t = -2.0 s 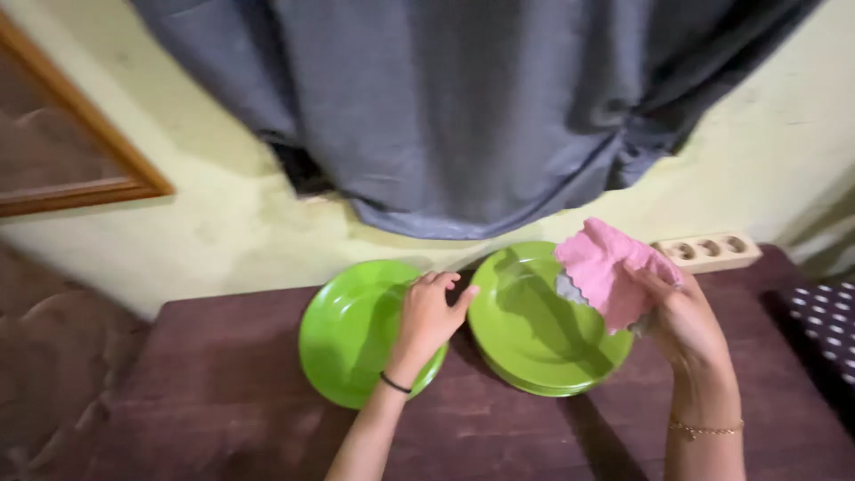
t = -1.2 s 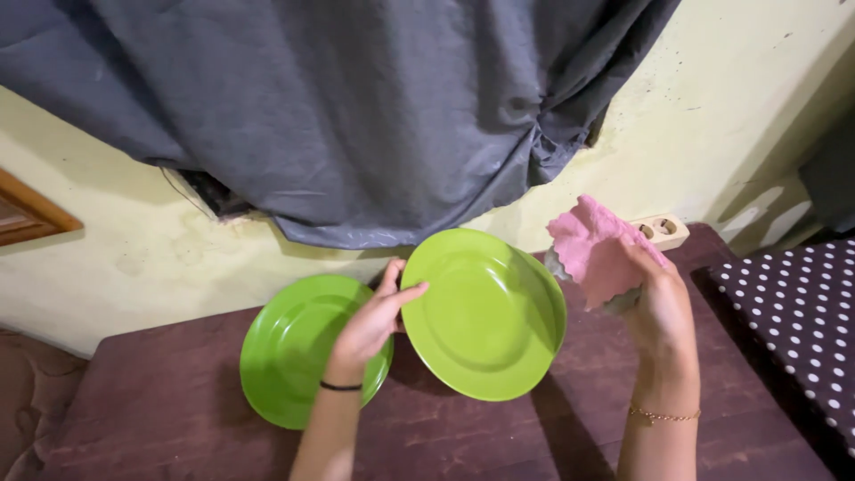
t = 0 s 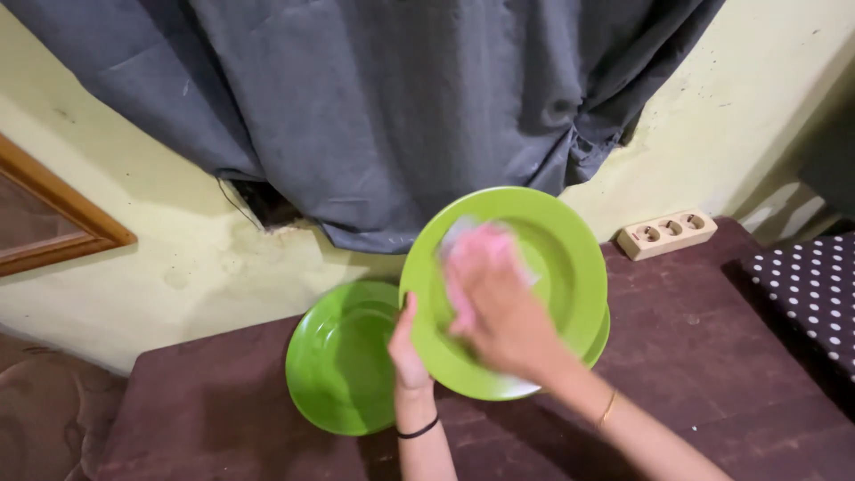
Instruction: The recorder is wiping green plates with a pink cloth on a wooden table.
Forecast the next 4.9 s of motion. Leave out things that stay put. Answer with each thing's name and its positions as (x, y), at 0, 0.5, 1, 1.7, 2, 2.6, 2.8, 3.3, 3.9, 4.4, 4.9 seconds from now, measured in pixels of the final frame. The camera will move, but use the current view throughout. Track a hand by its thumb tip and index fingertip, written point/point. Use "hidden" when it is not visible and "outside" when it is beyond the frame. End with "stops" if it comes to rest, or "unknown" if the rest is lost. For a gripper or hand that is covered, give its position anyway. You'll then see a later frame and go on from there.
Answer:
light green plate: (504, 293) (459, 276) (459, 259) (429, 262) (433, 264) (431, 262) (467, 276) (491, 277) (454, 265) (464, 272) (505, 274)
pink cloth: (481, 261) (488, 266) (445, 323) (496, 276) (510, 259) (469, 320) (531, 208) (510, 235) (458, 312) (481, 279) (465, 272)
left hand: (397, 300)/(422, 277) (375, 296)/(405, 266) (379, 300)/(400, 270) (352, 311)/(372, 275) (356, 306)/(379, 271) (338, 307)/(365, 270) (363, 304)/(398, 269) (395, 294)/(426, 267) (362, 297)/(399, 262) (369, 298)/(404, 266) (404, 297)/(431, 275)
right hand: (448, 319)/(455, 250) (467, 325)/(459, 265) (438, 417)/(418, 333) (480, 338)/(473, 275) (492, 323)/(478, 263) (466, 398)/(442, 329) (506, 277)/(504, 218) (479, 284)/(483, 231) (458, 367)/(434, 321) (463, 356)/(442, 304) (438, 350)/(435, 279)

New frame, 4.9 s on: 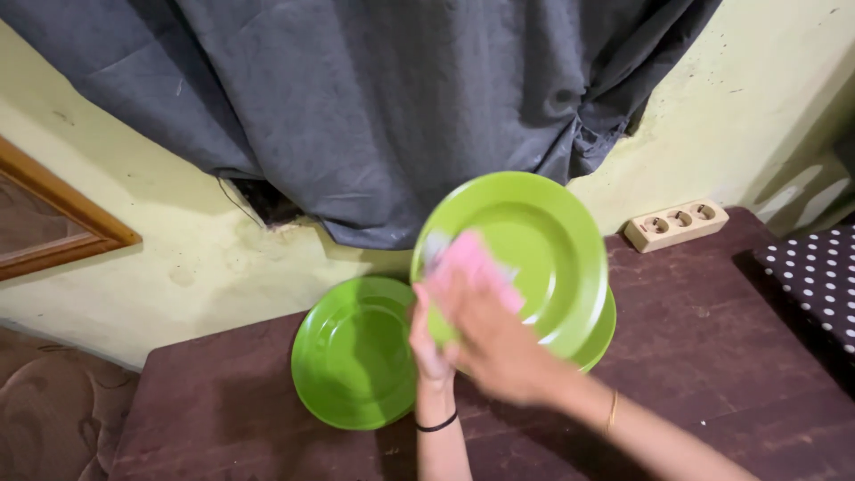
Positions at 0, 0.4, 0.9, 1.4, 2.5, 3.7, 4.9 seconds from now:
light green plate: (509, 273) (450, 263) (422, 264) (420, 263) (445, 261) (507, 279) (482, 274)
pink cloth: (468, 271) (452, 324) (491, 284) (469, 314) (523, 208) (469, 240) (473, 269)
left hand: (408, 298)/(435, 275) (360, 307)/(382, 272) (343, 314)/(365, 272) (346, 316)/(366, 275) (358, 308)/(385, 269) (406, 293)/(441, 271) (376, 297)/(408, 261)
right hand: (442, 350)/(438, 279) (443, 416)/(425, 337) (475, 380)/(456, 307) (474, 399)/(451, 322) (505, 279)/(506, 214) (461, 329)/(441, 264) (471, 328)/(454, 273)

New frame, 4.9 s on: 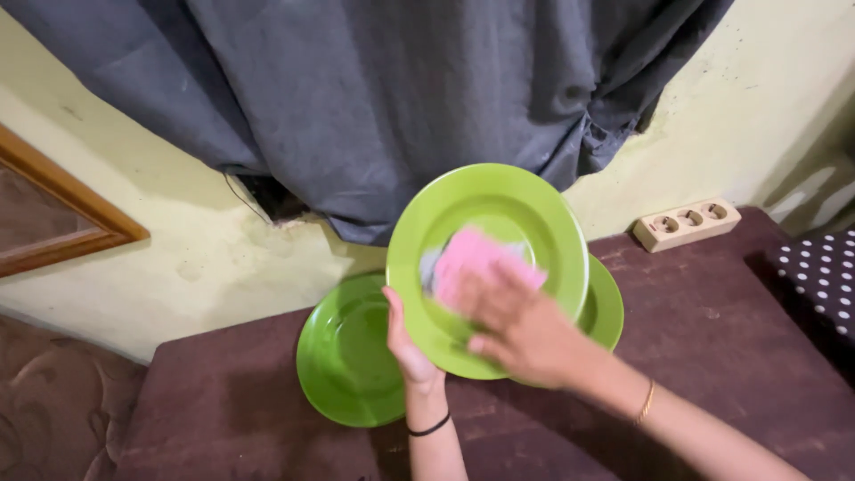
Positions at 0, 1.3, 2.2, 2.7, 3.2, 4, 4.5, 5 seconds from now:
light green plate: (488, 271) (418, 262) (439, 254) (517, 277) (473, 272) (456, 268) (509, 253) (473, 276)
pink cloth: (478, 267) (489, 300) (460, 317) (477, 230) (468, 301) (459, 303) (497, 261) (539, 215)
left hand: (380, 294)/(412, 258) (333, 325)/(356, 279) (349, 307)/(375, 268) (410, 296)/(443, 280) (386, 293)/(419, 272) (368, 295)/(402, 263) (376, 287)/(366, 262) (384, 290)/(410, 272)
right hand: (475, 326)/(459, 270) (489, 368)/(473, 298) (462, 418)/(432, 340) (471, 315)/(448, 256) (474, 365)/(454, 317) (459, 382)/(436, 324) (578, 260)/(572, 243) (552, 247)/(545, 219)

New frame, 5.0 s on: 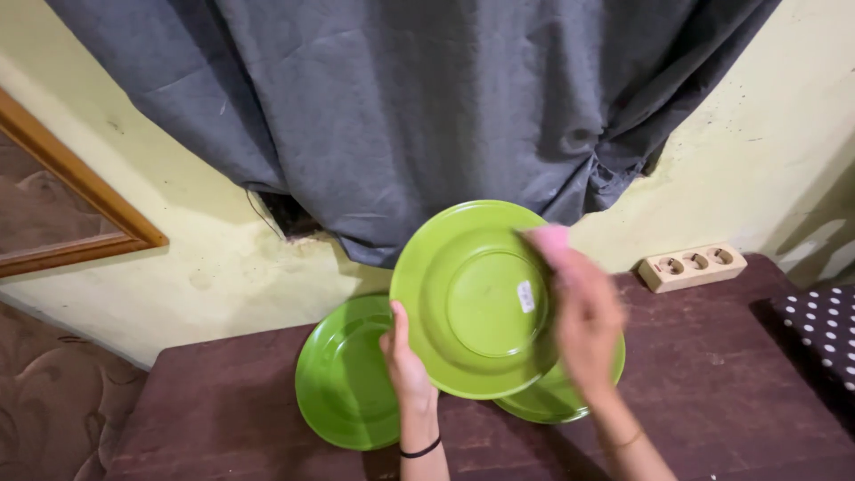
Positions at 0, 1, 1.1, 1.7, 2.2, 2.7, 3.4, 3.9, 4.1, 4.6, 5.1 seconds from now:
light green plate: (481, 299) (455, 293) (477, 300) (490, 309) (485, 313) (445, 292) (470, 311) (443, 288) (477, 303) (490, 306) (438, 286)
pink cloth: (549, 244) (512, 291) (524, 240) (474, 243) (464, 267) (497, 345) (535, 250) (520, 265) (508, 241) (523, 230) (500, 332)
left hand: (393, 307)/(419, 291) (369, 310)/(401, 294) (401, 316)/(414, 343) (386, 325)/(423, 308) (385, 327)/(403, 306) (361, 309)/(391, 292) (383, 323)/(404, 358) (375, 315)/(405, 357) (411, 314)/(421, 362) (434, 315)/(436, 359) (356, 317)/(384, 289)
right hand: (560, 276)/(555, 249) (483, 357)/(484, 291) (504, 290)/(506, 237) (468, 298)/(454, 289) (465, 304)/(439, 292) (503, 392)/(483, 370) (542, 296)/(527, 252) (540, 284)/(522, 248) (504, 288)/(485, 240) (535, 253)/(513, 233) (507, 368)/(486, 350)

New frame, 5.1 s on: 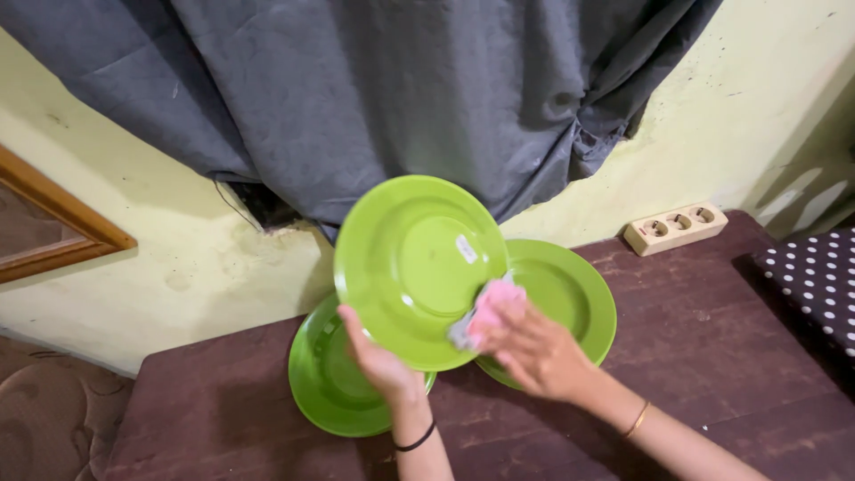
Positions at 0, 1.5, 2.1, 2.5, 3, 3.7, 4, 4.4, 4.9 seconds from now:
light green plate: (422, 273) (475, 293) (483, 297) (426, 276) (465, 290) (438, 275) (435, 282) (465, 303) (466, 296)
pink cloth: (489, 313) (481, 231) (476, 237) (486, 327) (472, 229) (531, 244) (517, 241) (521, 231) (490, 233)
left hand: (339, 312)/(367, 280) (399, 305)/(431, 330) (389, 307)/(430, 319) (337, 312)/(364, 279) (382, 306)/(407, 289) (337, 312)/(362, 276) (338, 314)/(359, 289) (369, 312)/(393, 314) (391, 306)/(418, 310)
right hand: (498, 349)/(476, 332) (468, 288)/(448, 250) (471, 278)/(441, 258) (494, 371)/(469, 347) (475, 267)/(441, 253) (513, 292)/(510, 249) (515, 280)/(510, 239) (528, 275)/(517, 232) (499, 275)/(472, 239)

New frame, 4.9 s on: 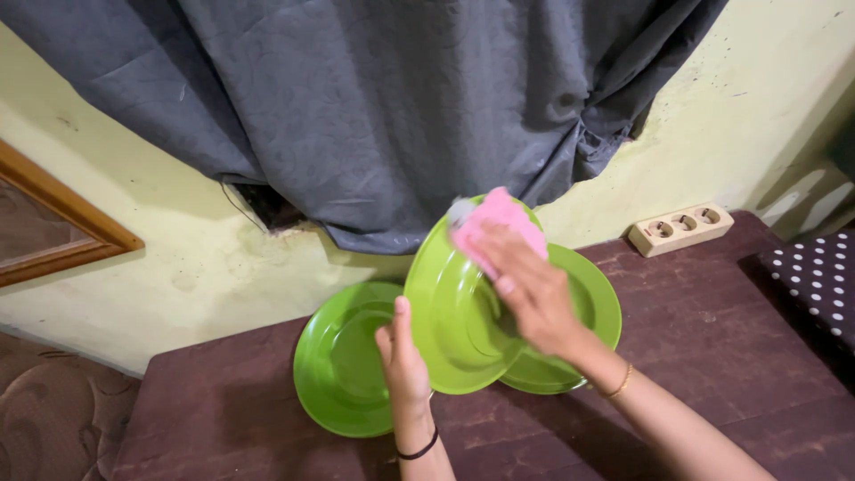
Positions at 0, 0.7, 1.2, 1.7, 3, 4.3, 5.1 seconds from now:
light green plate: (472, 294) (449, 285) (437, 286) (475, 283) (484, 296) (431, 274) (461, 291)
pink cloth: (496, 230) (519, 216) (498, 291) (514, 259) (468, 251) (488, 323) (490, 303)
left hand: (396, 304)/(423, 308) (350, 306)/(381, 276) (352, 303)/(381, 275) (385, 297)/(412, 280) (394, 302)/(424, 298) (341, 309)/(369, 276) (353, 304)/(386, 284)
right hand: (504, 272)/(477, 236) (532, 258)/(514, 225) (492, 364)/(476, 322) (492, 325)/(490, 264) (457, 286)/(436, 263) (475, 380)/(461, 345) (487, 344)/(449, 329)

